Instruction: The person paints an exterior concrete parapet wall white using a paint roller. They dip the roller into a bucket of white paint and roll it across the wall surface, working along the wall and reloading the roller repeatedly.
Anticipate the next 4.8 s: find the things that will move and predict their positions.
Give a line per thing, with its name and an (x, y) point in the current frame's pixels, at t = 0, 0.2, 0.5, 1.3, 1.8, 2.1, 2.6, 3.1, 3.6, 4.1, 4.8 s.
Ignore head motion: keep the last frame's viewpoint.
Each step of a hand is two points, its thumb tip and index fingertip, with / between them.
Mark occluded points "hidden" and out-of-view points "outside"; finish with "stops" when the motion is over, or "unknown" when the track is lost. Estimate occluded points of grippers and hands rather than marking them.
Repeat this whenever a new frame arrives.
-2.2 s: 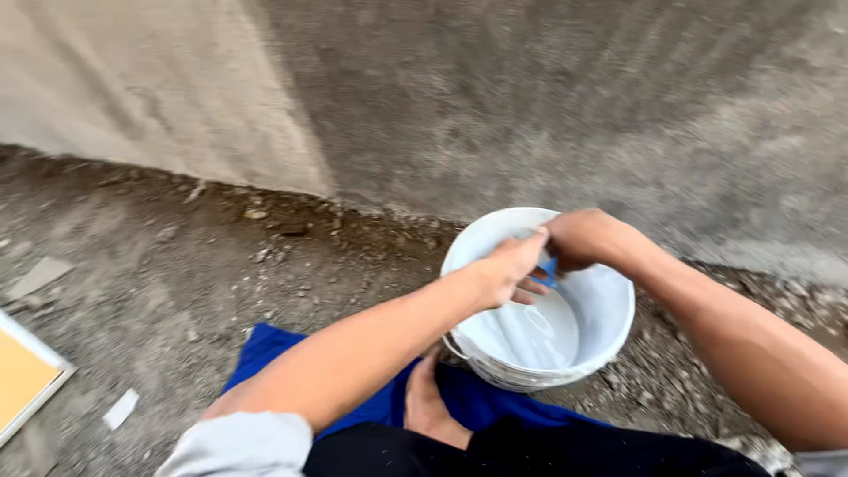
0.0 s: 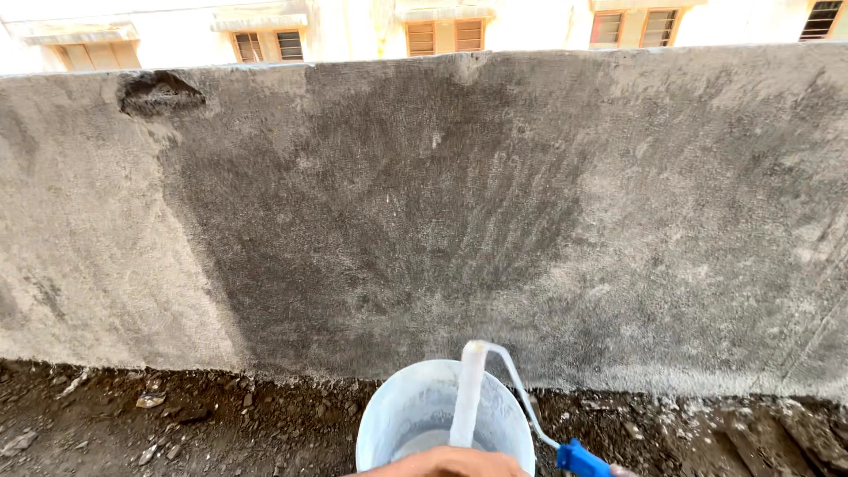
paint roller with blue handle: (514, 382) (521, 321) (534, 200) (484, 120) (571, 234) (529, 205) (329, 122) (307, 133) (470, 192) (443, 194) (257, 190)
left hand: (539, 455)/outside (546, 428)/(536, 456) (557, 299)/(573, 330) (509, 198)/(532, 215) (597, 304)/(612, 329) (562, 276)/(574, 295) (386, 159)/(411, 169) (369, 166)/(395, 175) (534, 232)/(548, 248) (499, 222)/(510, 232) (315, 215)/(333, 219)

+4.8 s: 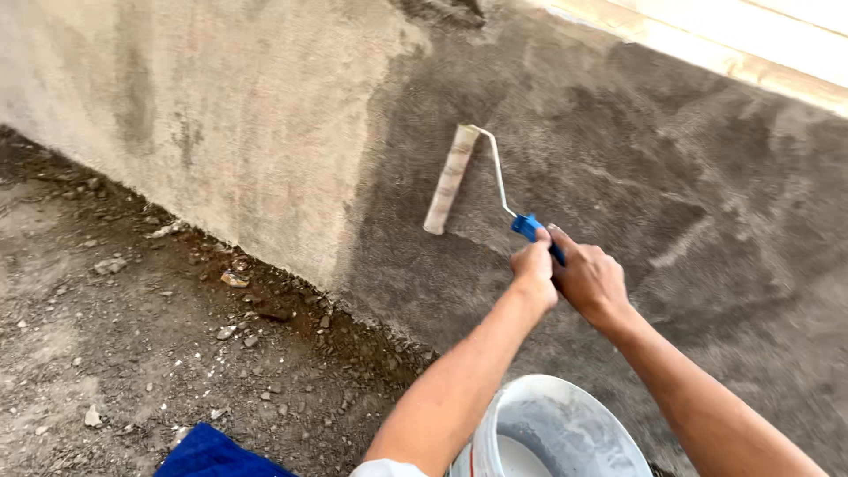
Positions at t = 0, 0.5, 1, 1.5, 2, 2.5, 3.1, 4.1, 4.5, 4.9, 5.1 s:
paint roller with blue handle: (498, 170) (426, 169) (634, 306) (545, 296) (363, 267) (506, 312) outside (503, 224) (396, 162) (634, 219) (806, 302)
left hand: (541, 223)/(554, 236) (468, 224)/(484, 233) (695, 378)/(718, 390) (598, 351)/(620, 363) (414, 299)/(426, 300) (570, 357)/(598, 366) outside (554, 292)/(565, 307) (436, 200)/(451, 208) (707, 299)/(716, 313) outside
right hand: (552, 254)/(553, 226) (489, 252)/(482, 224) (735, 428)/(715, 379) (633, 397)/(616, 357) (427, 315)/(427, 303) (601, 395)/(590, 369) outside (576, 330)/(573, 296) (473, 221)/(467, 212) (740, 345)/(735, 307) outside

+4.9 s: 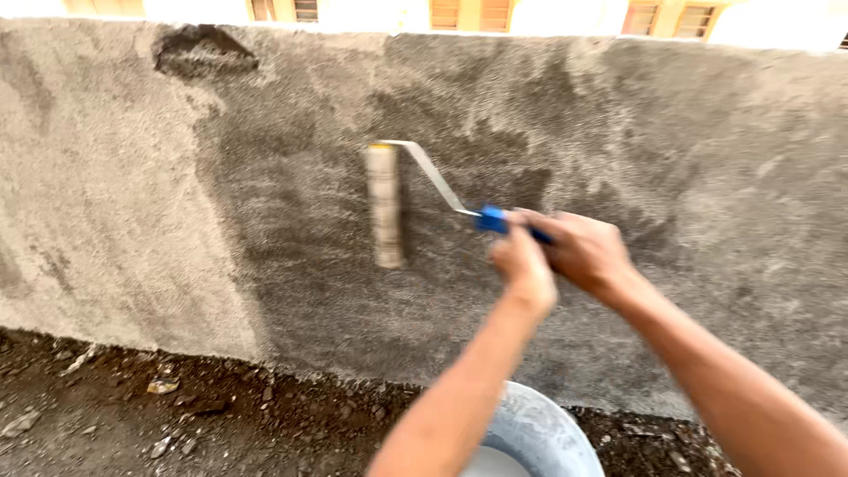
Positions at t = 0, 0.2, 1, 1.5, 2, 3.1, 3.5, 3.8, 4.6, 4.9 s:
paint roller with blue handle: (435, 175) (590, 190) (573, 170) (254, 127) (335, 111) outside (766, 460) (735, 456) (799, 193) (746, 161)
left hand: (512, 216)/(529, 224) (681, 245)/(690, 264) (655, 238)/(662, 266) (330, 167)/(351, 179) (409, 144)/(431, 158) outside outside outside (803, 289)/(781, 315) (747, 247)/(727, 275)
right hand: (540, 243)/(525, 215) (703, 286)/(694, 249) (668, 280)/(671, 249) (338, 202)/(331, 169) (428, 173)/(431, 141) outside outside outside (791, 318)/(792, 300) (733, 283)/(731, 266)

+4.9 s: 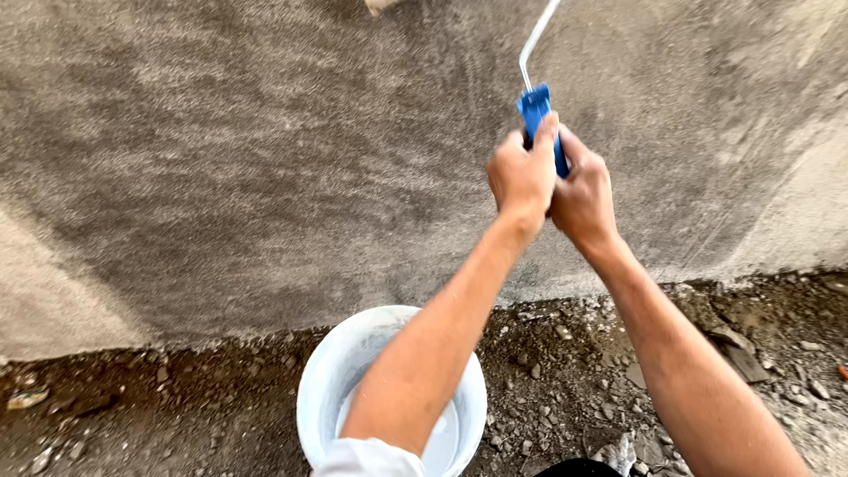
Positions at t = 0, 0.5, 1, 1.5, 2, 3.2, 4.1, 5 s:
paint roller with blue handle: (541, 27) (557, 246) (583, 301) (490, 261) (293, 265) (317, 175) (522, 152) outside
left hand: (553, 123)/(545, 155) (564, 311)/(572, 330) (587, 353)/(599, 372) (526, 323)/(539, 325) (382, 275)/(396, 265) (416, 182)/(434, 185) (568, 235)/(568, 253) (224, 64)/(253, 77)
right hand: (538, 161)/(539, 144) (579, 339)/(572, 314) (604, 391)/(604, 366) (554, 349)/(543, 314) (383, 282)/(361, 263) (420, 203)/(396, 168) (569, 258)/(575, 222) (213, 86)/(195, 45)

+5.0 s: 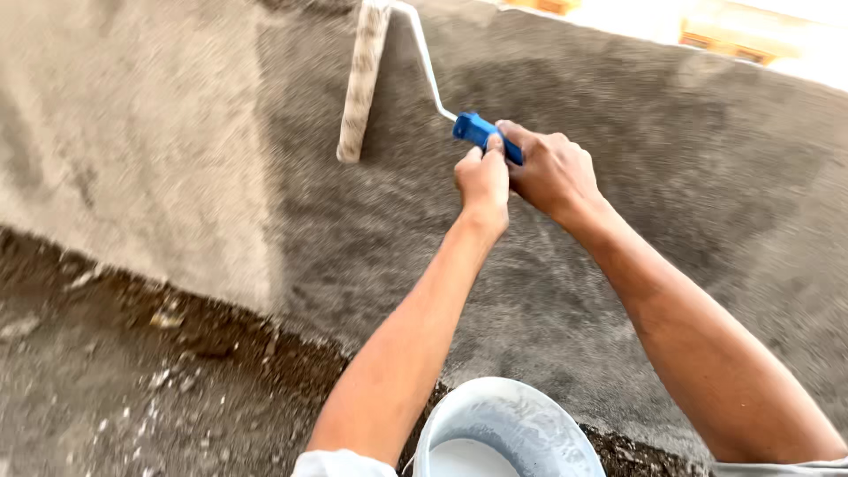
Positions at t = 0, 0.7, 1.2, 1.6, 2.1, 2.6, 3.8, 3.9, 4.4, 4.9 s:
paint roller with blue handle: (425, 60) (816, 255) (775, 289) (574, 197) (341, 194) (290, 246) (362, 286) (388, 294) (342, 295) (408, 294)
left hand: (498, 138)/(510, 153) outside (831, 409)/(796, 411) (631, 285)/(649, 305) (401, 288)/(406, 274) (343, 313)/(349, 298) (412, 348)/(424, 346) (434, 358)/(447, 354) (391, 346)/(401, 348) (449, 374)/(463, 381)
right hand: (506, 156)/(505, 122) outside (796, 402)/(814, 382) (632, 309)/(641, 271) (396, 275)/(407, 245) (359, 311)/(360, 274) (419, 360)/(422, 333) (442, 375)/(447, 344) (400, 367)/(395, 327) (450, 395)/(449, 348)

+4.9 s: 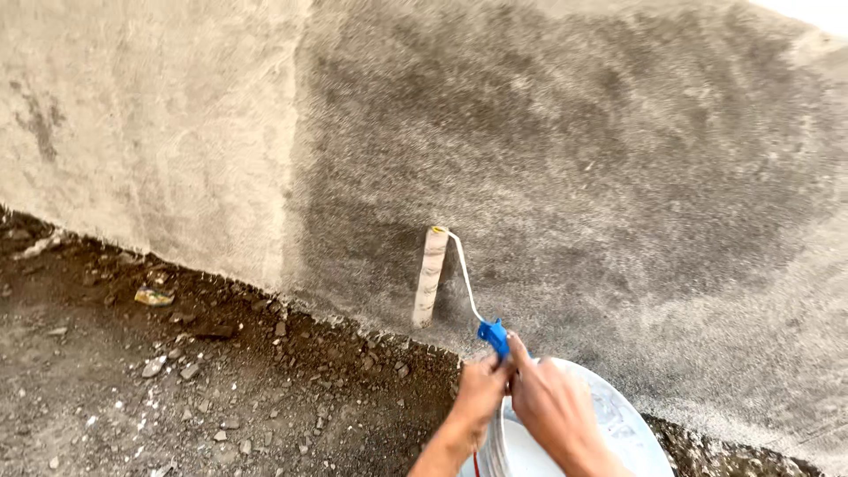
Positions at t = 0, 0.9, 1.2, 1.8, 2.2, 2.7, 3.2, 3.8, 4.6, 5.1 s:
paint roller with blue handle: (465, 273) (546, 276) (564, 270) (673, 193) (569, 115) (428, 46) (417, 47) (674, 169) (615, 118) (370, 19)
left hand: (511, 356)/(523, 363) (504, 341)/(510, 364) (523, 337)/(530, 360) (686, 278)/(725, 302) (599, 199)/(636, 218) (465, 114)/(494, 123) (449, 117)/(493, 132) (703, 233)/(751, 252) (646, 193)/(683, 211) (419, 93)/(452, 112)
right hand: (520, 378)/(516, 330) (497, 372)/(528, 346) (514, 374)/(542, 348) (723, 333)/(721, 290) (645, 245)/(630, 211) (515, 143)/(496, 119) (508, 145)/(485, 128) (773, 292)/(754, 253) (694, 245)/(684, 208) (472, 134)/(453, 109)

